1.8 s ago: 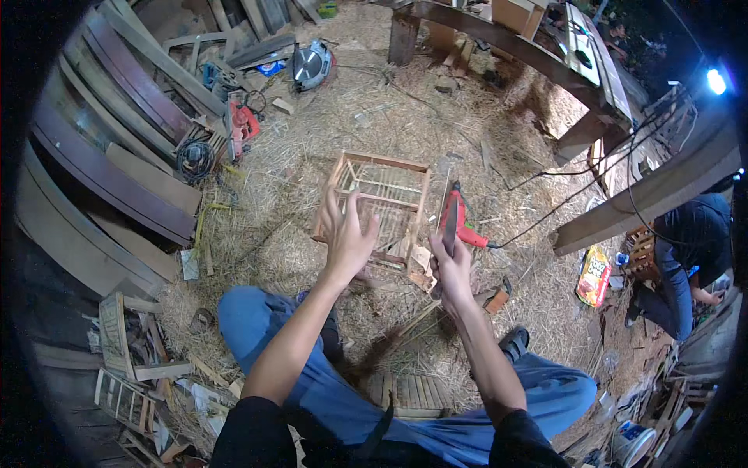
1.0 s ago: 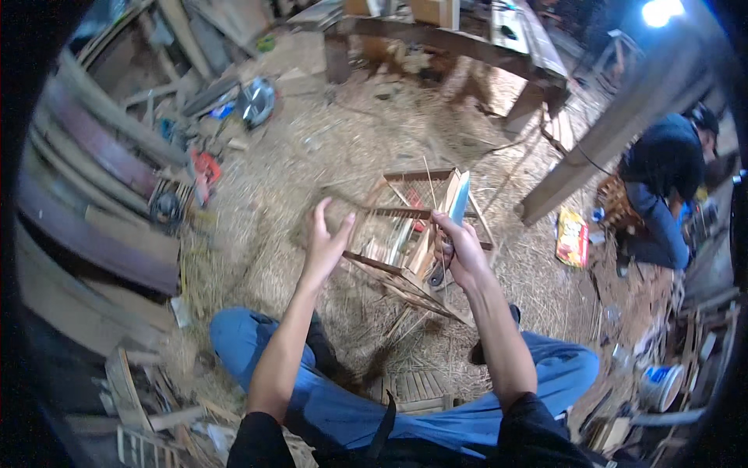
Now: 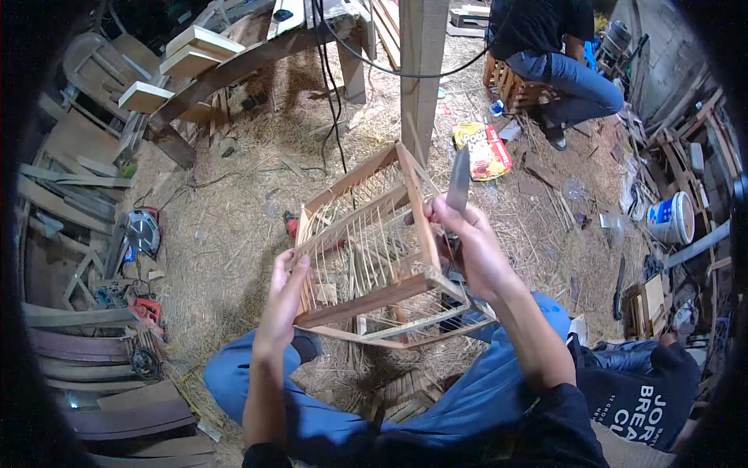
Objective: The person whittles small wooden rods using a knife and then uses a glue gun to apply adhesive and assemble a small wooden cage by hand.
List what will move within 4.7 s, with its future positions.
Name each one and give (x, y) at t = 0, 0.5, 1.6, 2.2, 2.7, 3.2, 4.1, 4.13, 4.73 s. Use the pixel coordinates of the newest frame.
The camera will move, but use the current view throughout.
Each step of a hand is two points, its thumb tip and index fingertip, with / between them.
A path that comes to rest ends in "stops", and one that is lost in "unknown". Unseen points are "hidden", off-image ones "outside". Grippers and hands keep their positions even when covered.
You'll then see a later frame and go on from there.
small wooden cage: (376, 252) (375, 210) (363, 233) (376, 226) (374, 228) (375, 230) (389, 304) (390, 303) (388, 311)
knife with dark handle: (455, 211) (468, 200) (456, 220) (468, 208) (456, 211) (453, 211) (466, 222) (465, 221) (461, 226)
left hand: (303, 256)/(301, 247) (310, 213)/(292, 196) (282, 227)/(283, 208) (319, 228)/(303, 207) (327, 236)/(319, 218) (274, 232)/(290, 229) (283, 232)/(312, 225) (284, 233)/(310, 224) (283, 236)/(313, 245)
right hand: (436, 201)/(423, 211) (455, 190)/(442, 196) (434, 212)/(428, 220) (451, 199)/(445, 203) (440, 207)/(442, 218) (440, 206)/(442, 214) (442, 221)/(443, 231) (442, 220)/(443, 230) (438, 226)/(438, 236)

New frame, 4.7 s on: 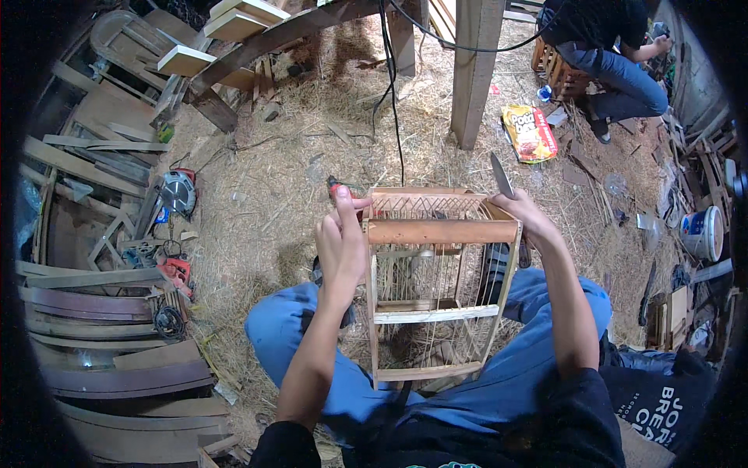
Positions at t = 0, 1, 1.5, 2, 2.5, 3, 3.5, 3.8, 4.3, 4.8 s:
small wooden cage: (435, 278) (436, 139) (447, 119) (432, 174) (417, 226) (448, 252) stops
knife with dark handle: (512, 201) (540, 218) (548, 230) (504, 193) (474, 214) (449, 230) (446, 228) stops
left hand: (337, 190)/(364, 204) (320, 203)/(345, 197) (322, 224)/(333, 189) (360, 183)/(375, 194) (373, 216)/(364, 210) (414, 253)/(381, 220) (430, 278)/(383, 224) (432, 273)/(382, 221) (430, 278)/(380, 220) (421, 256)/(390, 208)
right hand: (490, 199)/(488, 209) (521, 191)/(524, 186) (532, 204)/(537, 193) (496, 180)/(494, 183) (471, 215)/(469, 203) (427, 233)/(433, 246) (419, 241)/(434, 248) (418, 241)/(434, 246) (414, 240)/(435, 242) (419, 226)/(432, 236)

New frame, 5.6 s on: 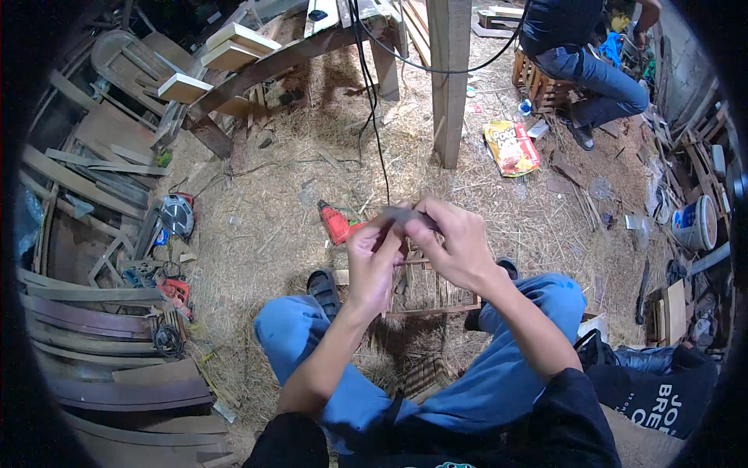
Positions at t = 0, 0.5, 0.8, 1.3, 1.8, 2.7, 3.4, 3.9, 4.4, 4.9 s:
knife with dark handle: (421, 219) (439, 231) (451, 216) (480, 187) (475, 192) (456, 208) (433, 240) (447, 220) (449, 218) (440, 227)
thin wooden rod: (395, 238) (406, 250) (410, 233) (417, 223) (407, 233) (409, 226) (406, 254) (409, 238) (403, 235) (407, 247)
left hand: (401, 224)/(403, 204) (409, 250)/(417, 217) (409, 234)/(418, 212) (408, 241)/(417, 221) (395, 246)/(404, 231) (397, 242)/(407, 222) (405, 248)/(411, 226) (402, 242)/(412, 221) (397, 241)/(407, 220) (399, 245)/(412, 234)
right hand: (404, 230)/(415, 213) (420, 248)/(432, 222) (429, 233)/(443, 212) (461, 189)/(473, 174) (450, 205)/(460, 190) (436, 213)/(448, 201) (416, 250)/(429, 229) (427, 230)/(441, 210) (427, 235)/(441, 215) (418, 240)/(435, 221)

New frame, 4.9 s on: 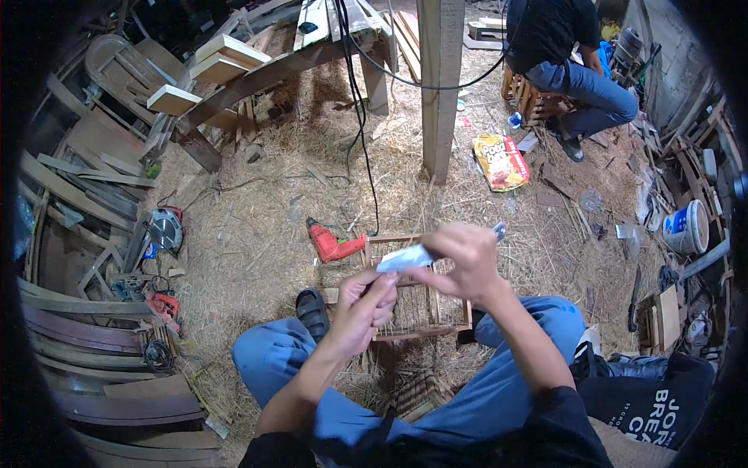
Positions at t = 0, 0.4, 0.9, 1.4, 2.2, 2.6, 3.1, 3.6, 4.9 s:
knife with dark handle: (430, 253) (443, 247) (426, 267) (427, 269) (430, 271) (459, 237) (453, 240) (438, 259) (433, 262)
thin wooden rod: (396, 274) (405, 267) (399, 288) (398, 287) (402, 288) (420, 265) (420, 270) (404, 279) (400, 284)
left hand: (388, 272)/(401, 260) (393, 278)/(407, 260) (392, 284)/(409, 271) (392, 288)/(407, 268) (394, 286)/(412, 271) (400, 286)/(415, 270) (406, 287)/(418, 264) (406, 278)/(416, 257) (398, 282)/(408, 261)
right hand: (407, 267)/(425, 246) (419, 254)/(434, 235) (409, 276)/(425, 253) (405, 282)/(426, 257) (414, 280)/(435, 259) (424, 266)/(443, 247) (432, 253)/(431, 236) (414, 274)/(417, 245) (413, 274)/(419, 249)

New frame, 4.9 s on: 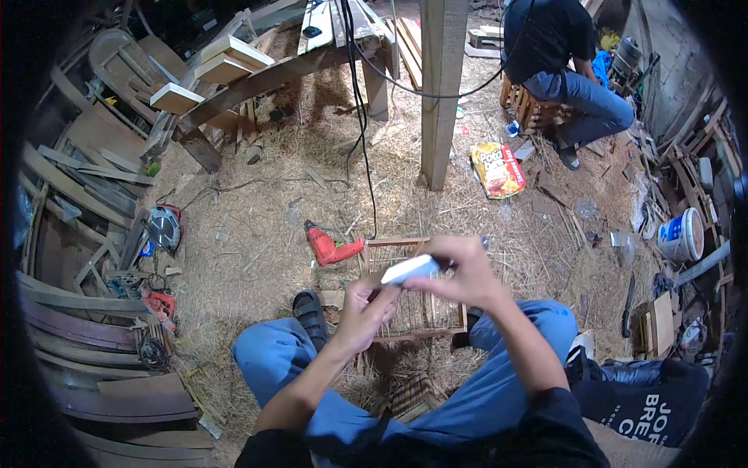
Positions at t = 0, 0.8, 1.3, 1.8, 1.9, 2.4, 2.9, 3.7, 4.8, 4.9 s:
knife with dark handle: (431, 264) (469, 231) (428, 266) (444, 256) (440, 260) (418, 282) (420, 253) (500, 199) (425, 275) (428, 269)
thin wooden rod: (399, 285) (416, 253) (393, 263) (387, 260) (387, 264) (377, 262) (393, 253) (418, 264) (402, 288) (403, 284)
left hand: (397, 283)/(407, 263) (396, 269)/(403, 253) (375, 277)/(384, 261) (355, 243)/(336, 217) (362, 241)/(357, 220) (358, 241)/(366, 226) (387, 258)/(389, 238) (401, 284)/(412, 264) (395, 292)/(406, 257) (397, 290)/(407, 255)
right hand: (412, 276)/(418, 252) (435, 234)/(437, 232) (418, 273)/(412, 256) (407, 263)/(409, 265) (405, 266)/(406, 268) (391, 285)/(390, 290) (404, 266)/(412, 247) (477, 201)/(479, 202) (399, 295)/(426, 273) (401, 290)/(432, 269)

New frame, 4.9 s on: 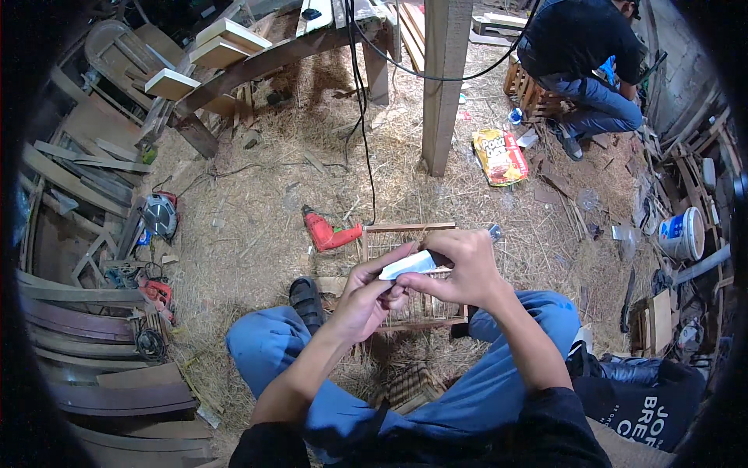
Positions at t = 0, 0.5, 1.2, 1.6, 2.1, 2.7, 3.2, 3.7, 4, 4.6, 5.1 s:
knife with dark handle: (429, 259) (465, 210) (483, 198) (453, 227) (426, 249) (426, 248) (425, 236) (427, 245) (424, 259) (444, 239) (454, 230)
thin wooden rod: (402, 274) (418, 237) (420, 251) (414, 245) (401, 260) (403, 261) (409, 252) (408, 253) (403, 261) (410, 254) (416, 240)
left hand: (395, 280)/(407, 243) (398, 257)/(410, 231) (399, 275)/(410, 252) (397, 265)/(406, 244) (400, 255)/(405, 230) (401, 260)/(411, 244) (401, 261)/(410, 244) (405, 258)/(410, 245) (400, 263)/(406, 240) (412, 257)/(418, 229) (410, 243)/(418, 220)
right hand: (399, 280)/(432, 259) (434, 222)/(460, 224) (452, 207)/(469, 209) (420, 232)/(421, 227) (398, 263)/(415, 238) (410, 249)/(433, 238) (412, 243)/(412, 235) (412, 246)/(415, 232) (396, 272)/(405, 234) (414, 259)/(431, 209) (422, 246)/(445, 201)

